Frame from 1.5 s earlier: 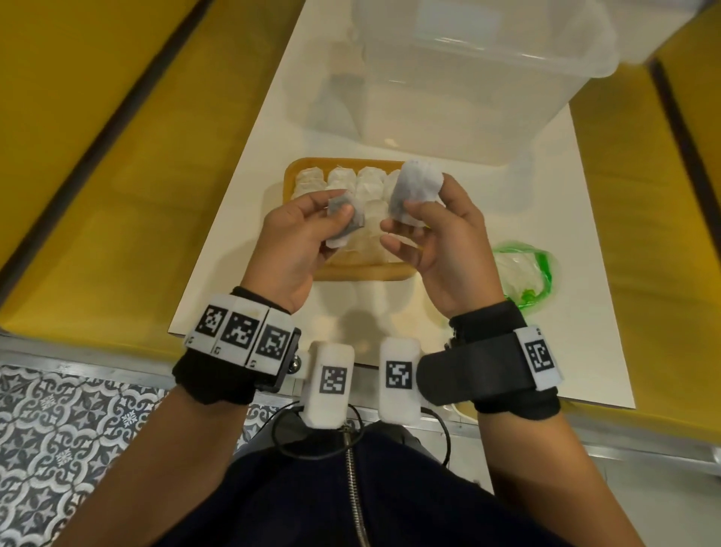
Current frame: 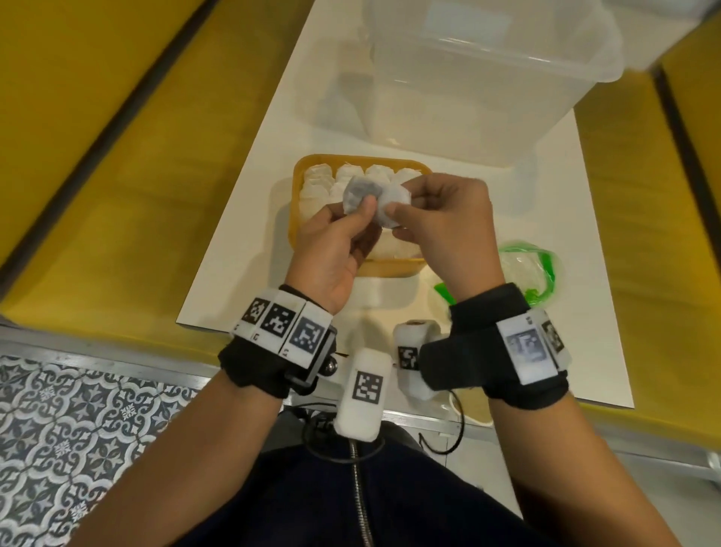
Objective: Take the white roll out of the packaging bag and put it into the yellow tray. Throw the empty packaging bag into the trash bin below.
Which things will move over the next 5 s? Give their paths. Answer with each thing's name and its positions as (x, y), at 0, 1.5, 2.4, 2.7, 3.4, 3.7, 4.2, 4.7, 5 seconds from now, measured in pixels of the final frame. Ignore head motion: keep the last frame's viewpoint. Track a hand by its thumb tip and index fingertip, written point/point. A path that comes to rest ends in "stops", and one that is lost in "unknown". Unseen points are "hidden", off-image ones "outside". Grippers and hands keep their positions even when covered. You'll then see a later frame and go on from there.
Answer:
white roll: (379, 201) (393, 217) (353, 236) (353, 245) (372, 245) stops
green and clear packaging bag: (520, 275) (520, 275) (520, 275) (520, 275) (520, 275) (520, 275) (520, 275) (475, 290) (507, 308)
left hand: (371, 200)/(370, 195) (352, 214)/(347, 211) (335, 200)/(333, 196) (331, 229)/(324, 218) (294, 206)/(268, 176) (294, 231)/(311, 220) (270, 197)/(271, 176) (404, 295)/(422, 263) (494, 348)/(524, 224)
right hand: (387, 201)/(394, 199) (396, 202)/(395, 198) (355, 222)/(351, 221) (348, 233)/(352, 229) (471, 163)/(467, 164) (443, 231)/(444, 224) (510, 230)/(521, 191) (488, 312)/(503, 268) (506, 304)/(493, 293)

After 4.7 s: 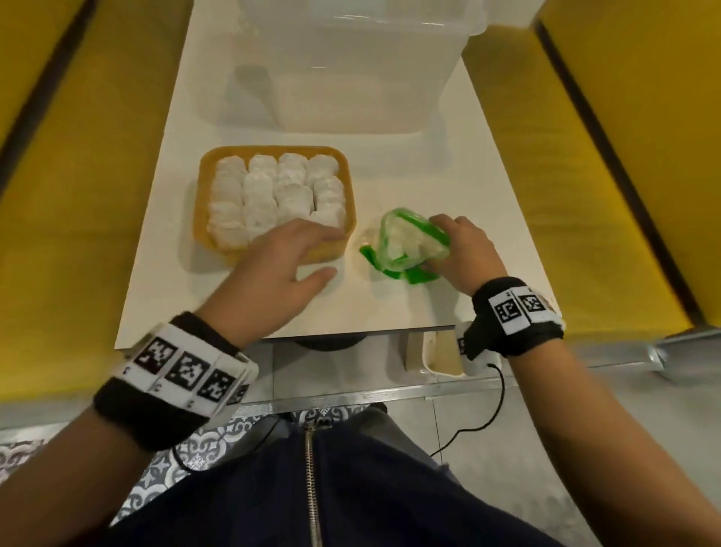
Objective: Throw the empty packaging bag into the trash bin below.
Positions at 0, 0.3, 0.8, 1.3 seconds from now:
green and clear packaging bag: (404, 246) (422, 249) (447, 257) (533, 400)
left hand: (333, 262)/(343, 228) (426, 291)/(424, 172) (434, 255)/(441, 224) (405, 386)/(402, 375)
right hand: (424, 266)/(429, 223) (431, 251)/(418, 244) (412, 284)/(430, 208) (533, 412)/(537, 408)

